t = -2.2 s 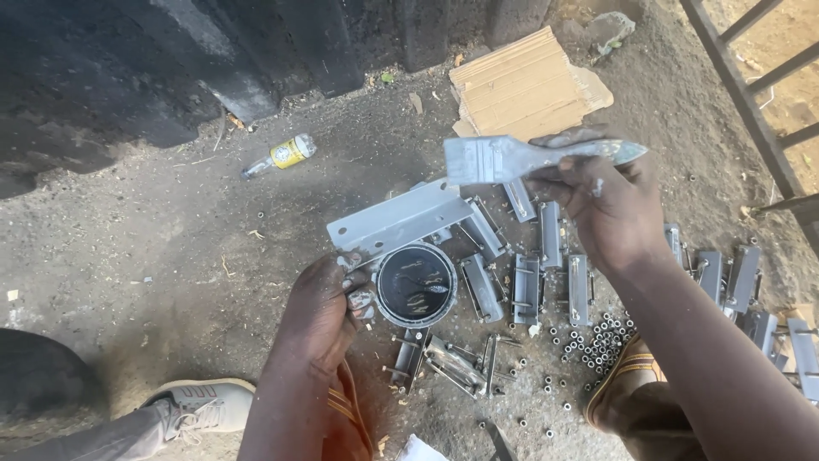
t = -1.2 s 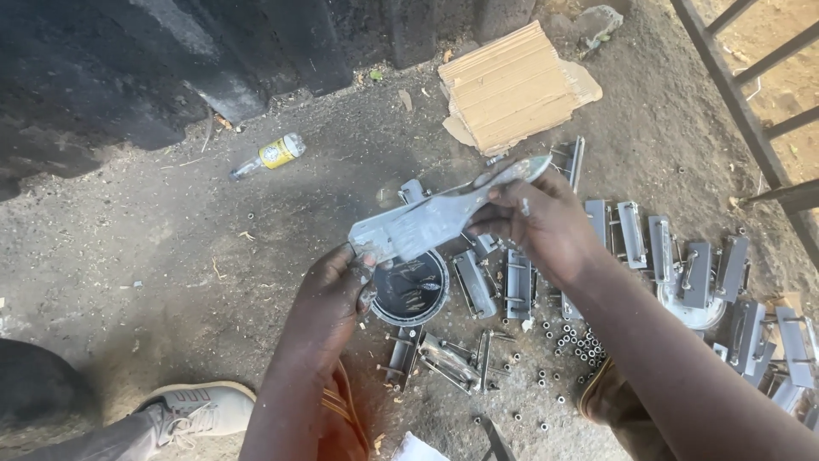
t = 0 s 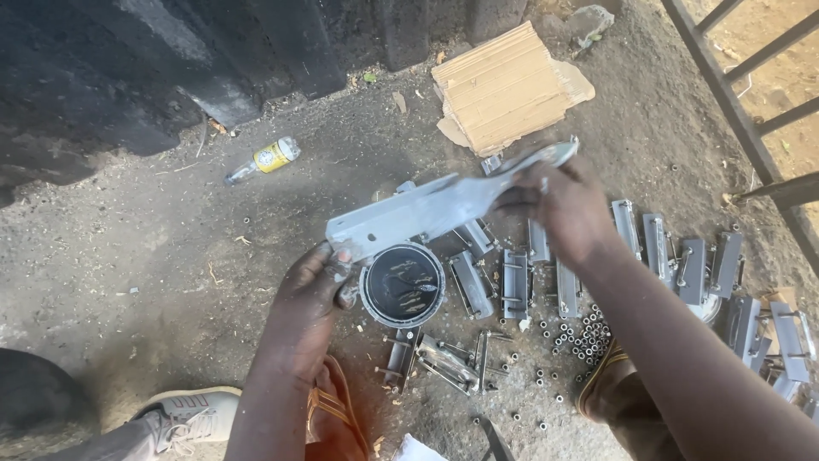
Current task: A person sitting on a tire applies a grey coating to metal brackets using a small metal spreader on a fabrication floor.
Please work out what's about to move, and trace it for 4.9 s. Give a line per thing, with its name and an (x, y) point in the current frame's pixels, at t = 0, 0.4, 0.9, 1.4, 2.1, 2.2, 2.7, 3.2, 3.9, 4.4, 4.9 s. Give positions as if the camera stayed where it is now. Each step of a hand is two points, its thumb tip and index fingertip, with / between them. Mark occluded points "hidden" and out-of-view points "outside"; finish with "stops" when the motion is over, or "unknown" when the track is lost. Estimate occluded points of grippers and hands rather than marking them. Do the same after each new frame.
grey-coated paintbrush: (493, 187) (468, 179) (474, 174) (447, 188) (444, 199) (443, 203) (523, 163) (524, 174) (452, 202) (456, 189) (450, 195)
grey angle bracket with holes: (394, 219) (379, 222) (379, 214) (384, 217) (415, 241) (412, 241) (401, 237) (402, 240) (403, 270) (406, 267) (399, 264)
left hand: (349, 253)/(365, 237) (335, 259)/(356, 255) (339, 258)/(353, 262) (349, 251)/(350, 263) (351, 262)/(357, 277) (349, 261)/(357, 275) (326, 266)/(342, 275) (324, 284)/(341, 279) (382, 276)/(371, 290) (384, 275)/(374, 288) (375, 268)/(368, 282)
right hand: (522, 185)/(513, 165) (495, 186)/(485, 164) (494, 185)/(491, 169) (472, 196)/(464, 175) (478, 181)/(462, 173) (472, 186)/(457, 179) (541, 157)/(550, 139) (543, 163)/(538, 164) (474, 196)/(463, 180) (478, 186)/(474, 166) (476, 191)/(474, 170)

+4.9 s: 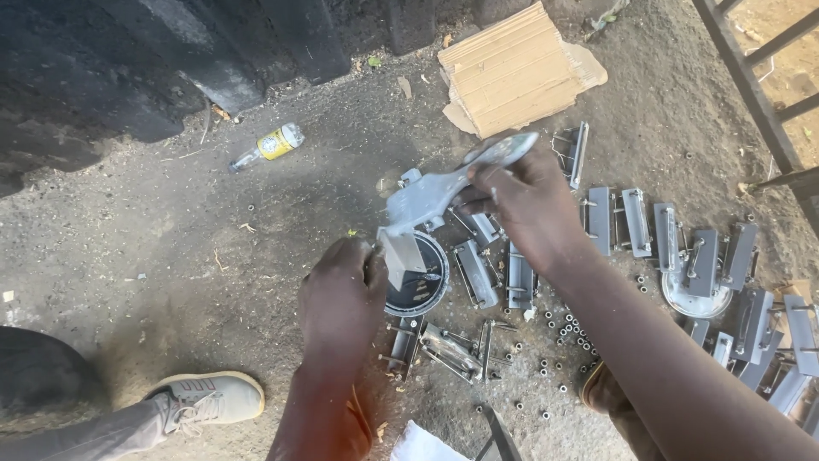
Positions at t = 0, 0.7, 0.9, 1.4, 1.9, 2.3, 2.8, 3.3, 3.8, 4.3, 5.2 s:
grey-coated paintbrush: (454, 183) (442, 198) (468, 187) (526, 187) (428, 263) (427, 269) (422, 272) (488, 205) (449, 202) (447, 225) (554, 149)
grey angle bracket with holes: (402, 254) (387, 217) (378, 211) (363, 235) hidden hidden hidden (398, 216) (403, 236) (398, 222) (414, 224)
left hand: (377, 258)/(370, 271) (346, 244)/(363, 252) (333, 241)/(352, 241) (331, 246)/(340, 245) (402, 287)/(404, 277) (414, 283)/(413, 278) (404, 268)/(414, 288) (371, 265)/(372, 260) (357, 256)/(370, 249) (343, 251)/(361, 253) (349, 245)/(368, 242)
right hand: (480, 180)/(480, 157) (460, 188)/(459, 171) (495, 178)/(498, 164) (517, 163)/(508, 159) (431, 273)/(422, 259) (441, 278)/(437, 273) (416, 278)/(423, 275) (471, 187)/(459, 186) (474, 182)/(464, 188) (448, 203)/(444, 212) (554, 138)/(555, 136)

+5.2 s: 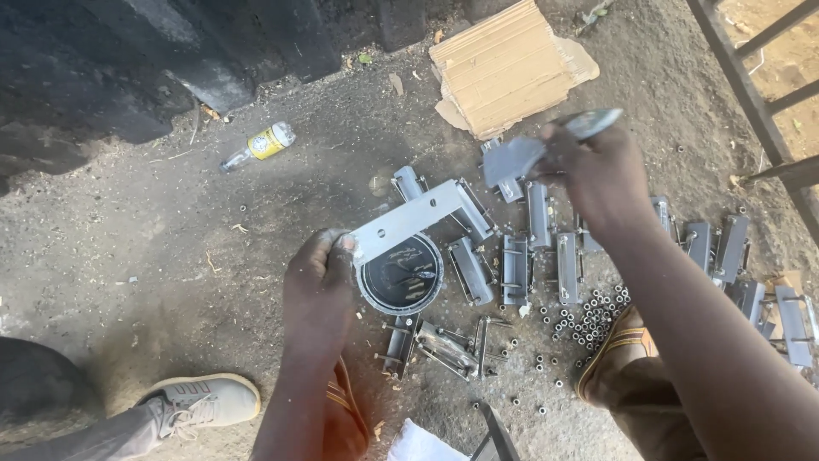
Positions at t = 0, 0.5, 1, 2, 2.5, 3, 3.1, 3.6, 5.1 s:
grey-coated paintbrush: (548, 143) (552, 167) (532, 233) (512, 297) (480, 337) (496, 293) (517, 261) (562, 247) (546, 240)
grey angle bracket with holes: (407, 222) (381, 238) (372, 250) (372, 225) (367, 202) (411, 206) (418, 190) (445, 183) (471, 189)
metal rod with two bolts: (485, 346) (485, 346) (485, 346) (485, 346) (476, 323) (482, 307) (491, 278) (495, 202) (493, 186)
left hand: (342, 243)/(361, 240) (336, 255)/(350, 260) (355, 271)/(364, 279) (360, 284)/(364, 264) (355, 259)/(362, 248) (392, 267)/(396, 252) (403, 253)/(404, 238) (417, 242)/(418, 231) (429, 245)/(435, 230)
right hand: (547, 132)/(549, 131) (535, 151)/(534, 149) (477, 311)/(490, 301) (511, 314)/(514, 319) (478, 347)/(484, 353) (492, 304)/(497, 311) (501, 269)/(501, 277) (526, 207)/(521, 214) (504, 206)/(500, 215)

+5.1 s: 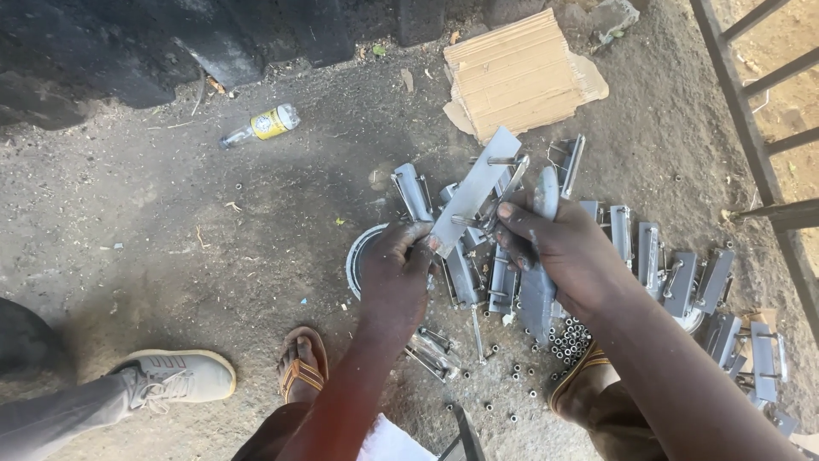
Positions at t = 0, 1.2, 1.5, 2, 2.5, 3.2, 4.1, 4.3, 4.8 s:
grey-coated paintbrush: (541, 250) (482, 270) (478, 242) (496, 244) (477, 259) (540, 245) (467, 255) (457, 273) (461, 275)
grey angle bracket with holes: (473, 192) (468, 313) (449, 244) (451, 238) (432, 249) (435, 265) (403, 296) stops
metal rod with two bolts: (505, 192) (475, 323) (461, 295) (439, 251) (420, 256) (423, 259) hidden hidden hidden
left hand: (427, 242)/(434, 228) (421, 295)/(435, 308) (402, 243)/(389, 215) (455, 260)/(463, 281) (446, 256)/(446, 275) (431, 255)/(422, 313) (417, 284)/(360, 290) (405, 278)/(357, 314) (427, 288)/(357, 293)
right hand: (505, 213)/(500, 221) (476, 284)/(467, 263) (469, 267)/(475, 255) (461, 257)/(457, 255) (445, 278)/(442, 277) (508, 221)/(486, 241) (465, 273)/(451, 251) (456, 281)/(452, 271) (472, 286)/(453, 266)

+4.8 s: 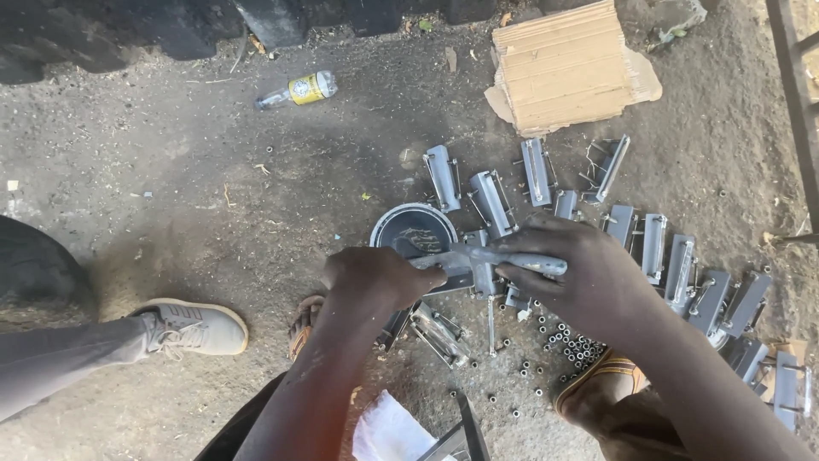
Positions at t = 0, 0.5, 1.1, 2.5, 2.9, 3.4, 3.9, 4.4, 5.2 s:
grey-coated paintbrush: (496, 259) (500, 275) (559, 219) (566, 217) (567, 215) (593, 218) (590, 196) (544, 234) (503, 245)
grey angle bracket with holes: (433, 270) (435, 269) (431, 251) (414, 185) (409, 181) (415, 186) (417, 181) (387, 231) (403, 229)
metal rod with two bolts: hidden hidden hidden (423, 175) (418, 170) (424, 174) (427, 172) (379, 220) (401, 213)
left hand: (456, 269)/(383, 266) (457, 271)/(383, 266) (464, 259)/(390, 268) (428, 233)/(367, 178) (423, 234)/(364, 196) (432, 236)/(365, 207) (428, 231)/(373, 212) (415, 238)/(340, 242) (432, 242)/(358, 239)
right hand: (507, 271)/(489, 249) (502, 283)/(485, 267) (552, 224)/(538, 205) (593, 185)/(580, 203) (593, 188)/(579, 200) (617, 185)/(597, 198) (622, 176)/(605, 195) (554, 235)/(542, 242) (505, 240)/(509, 251)

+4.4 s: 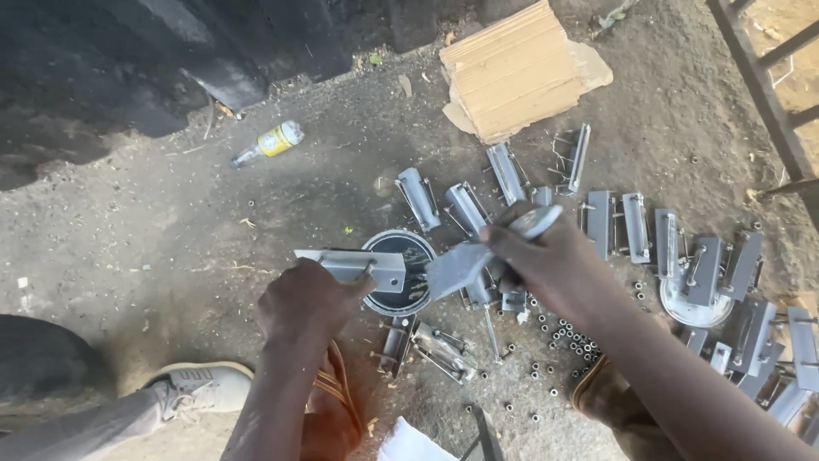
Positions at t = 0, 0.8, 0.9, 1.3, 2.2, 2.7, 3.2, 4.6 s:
grey-coated paintbrush: (490, 250) (457, 266) (483, 255) (506, 234) (516, 326) (519, 352) (545, 268) (499, 285)
grey angle bracket with holes: (354, 269) (366, 266) (368, 266) (367, 265) (344, 220) (393, 230) (422, 241) (408, 239)
metal rod with two bolts: (346, 260) (362, 251) (364, 252) (358, 258) (352, 266) (374, 269) (399, 275) (391, 275)
metal rod with two bolts: (491, 334) (491, 334) (491, 334) (491, 334) (491, 334) (490, 319) (476, 210) (426, 238)
left hand: (380, 272)/(314, 288) (393, 274)/(327, 283) (392, 275)/(326, 285) (370, 285)/(331, 288) (336, 247)/(385, 271) (335, 242)/(415, 279) (359, 242)/(435, 288) (339, 243)/(411, 277)
right hand: (497, 249)/(491, 257) (456, 261)/(465, 270) (470, 254)/(475, 264) (498, 224)/(497, 235) (489, 317)/(498, 316) (491, 324)/(495, 325) (503, 240)/(488, 241) (453, 262)/(448, 258)

